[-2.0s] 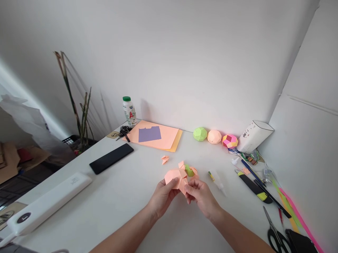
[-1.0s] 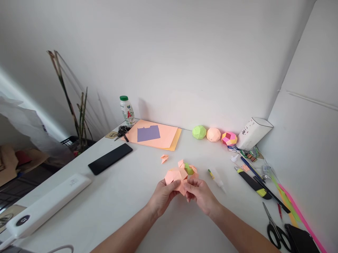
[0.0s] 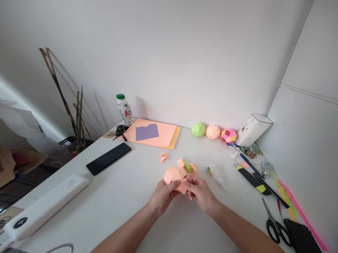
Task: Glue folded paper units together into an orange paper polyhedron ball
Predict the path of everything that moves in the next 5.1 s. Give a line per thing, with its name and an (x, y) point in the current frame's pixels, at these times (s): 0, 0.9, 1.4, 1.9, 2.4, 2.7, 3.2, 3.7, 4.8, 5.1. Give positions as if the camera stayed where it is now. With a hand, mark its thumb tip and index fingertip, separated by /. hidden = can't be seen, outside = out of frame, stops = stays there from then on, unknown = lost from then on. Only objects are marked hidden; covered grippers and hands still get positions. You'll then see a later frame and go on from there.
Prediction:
small glue bottle with yellow-green label: (215, 176) (215, 176) (215, 176) (215, 176) (215, 176) (215, 176) (215, 176) (215, 175) (196, 169) (196, 171)
left hand: (180, 180)/(184, 181) (183, 182)/(187, 183) (182, 182)/(184, 183) (184, 184)/(187, 183) (186, 187)/(189, 184) (186, 188)/(187, 187) (179, 181)/(182, 180) (174, 181)/(177, 175) (179, 185)/(185, 178) (179, 184)/(184, 178)
right hand: (184, 182)/(186, 188) (185, 180)/(185, 187) (184, 181)/(188, 190) (184, 182)/(189, 190) (185, 183)/(187, 190) (185, 180)/(188, 191) (194, 172)/(191, 180) (209, 170)/(212, 168) (191, 172)/(192, 167) (190, 175)/(192, 169)

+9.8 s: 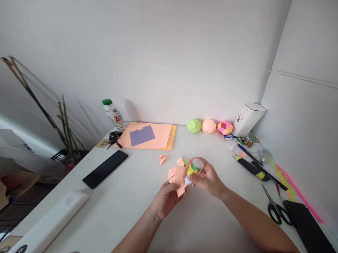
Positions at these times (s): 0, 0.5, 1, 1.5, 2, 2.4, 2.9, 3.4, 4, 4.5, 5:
small glue bottle with yellow-green label: (194, 169) (196, 169) (195, 171) (207, 162) (211, 168) (214, 167) stops
folded peach paper unit: hidden hidden hidden (195, 172) (195, 172) (196, 174) (190, 174) (186, 175) (186, 176) stops
left hand: (181, 184)/(184, 178) (181, 184)/(184, 178) (181, 185)/(183, 178) (180, 184)/(181, 177) (175, 181)/(176, 176) (174, 178)/(175, 177) (175, 176)/(178, 174) (177, 178)/(181, 174) (178, 178)/(181, 174) (180, 180)/(182, 178) (180, 180)/(183, 179)
right hand: (189, 177)/(190, 166) (190, 175)/(192, 165) (190, 177)/(191, 166) (203, 156)/(205, 151) (202, 164)/(203, 161) (198, 173)/(195, 175) (191, 171)/(191, 171) (188, 172)/(187, 173) (187, 172)/(187, 174) (187, 175)/(187, 177) (187, 175)/(186, 177)

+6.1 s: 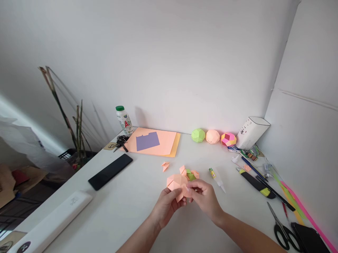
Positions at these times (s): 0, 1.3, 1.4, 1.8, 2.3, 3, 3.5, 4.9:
partly assembled orange and peach paper ball: (178, 186) (178, 188) (178, 188) (179, 189) (179, 189) (182, 187) (192, 200) (189, 200)
small glue bottle with yellow-green label: (216, 178) (216, 178) (216, 178) (216, 178) (216, 178) (216, 179) (205, 179) (197, 185)
folded peach paper unit: (186, 190) (188, 196) (188, 197) (188, 200) (186, 200) (183, 199) (188, 213) (188, 212)
left hand: (183, 188)/(187, 192) (185, 192)/(188, 192) (186, 192)/(188, 192) (187, 194)/(190, 191) (187, 197)/(190, 195) (183, 192)/(183, 196) (190, 206)/(194, 205) (189, 204)/(193, 203)
right hand: (188, 186)/(187, 189) (187, 193)/(188, 192) (187, 193)/(188, 193) (187, 192)/(188, 192) (190, 186)/(188, 188) (210, 175)/(213, 174) (205, 174)/(203, 171) (194, 191)/(193, 180)

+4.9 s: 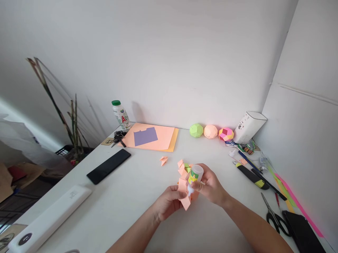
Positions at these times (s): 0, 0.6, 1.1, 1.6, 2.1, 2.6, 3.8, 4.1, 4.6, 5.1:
partly assembled orange and peach paper ball: (186, 192) (186, 192) (186, 192) (187, 192) (186, 190) (186, 189) (176, 176) (176, 176) (178, 178) (187, 177)
small glue bottle with yellow-green label: (194, 177) (195, 178) (195, 178) (195, 177) (196, 177) (198, 175) (209, 167) stops
left hand: (187, 195)/(190, 194) (186, 195)/(189, 195) (186, 195)/(189, 194) (187, 195)/(191, 193) (186, 195)/(192, 192) (185, 194)/(191, 191) (181, 181)/(185, 179) (174, 174)/(184, 182) (170, 174)/(179, 170) (182, 185)/(189, 190)
right hand: (191, 183)/(191, 173) (190, 183)/(192, 174) (191, 183)/(191, 173) (191, 181)/(192, 172) (193, 177)/(193, 172) (197, 170)/(196, 169) (183, 184)/(184, 187) (185, 180)/(186, 182) (193, 184)/(194, 185) (196, 183)/(197, 180)

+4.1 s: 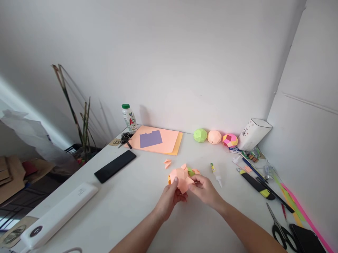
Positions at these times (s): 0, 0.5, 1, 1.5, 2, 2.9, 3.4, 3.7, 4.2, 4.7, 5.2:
partly assembled orange and peach paper ball: (180, 180) (182, 182) (191, 181) (185, 193) (181, 188) (181, 186) (181, 186) (181, 186) (181, 187) (182, 188) (184, 194)
left hand: (178, 177)/(188, 187) (174, 177)/(183, 174) (185, 189)/(192, 195) (182, 183)/(187, 177) (179, 185)/(183, 174) (178, 185)/(181, 173) (178, 185)/(180, 172) (178, 185)/(180, 173) (179, 186)/(180, 172) (179, 183)/(183, 173) (183, 184)/(187, 177)
right hand: (189, 185)/(189, 187) (196, 189)/(197, 190) (200, 188)/(201, 185) (195, 198)/(195, 197) (190, 191)/(192, 190) (190, 192)/(191, 190) (190, 192)/(191, 190) (189, 194)/(190, 191) (189, 194)/(189, 194) (193, 191)/(189, 188) (189, 192)/(192, 195)

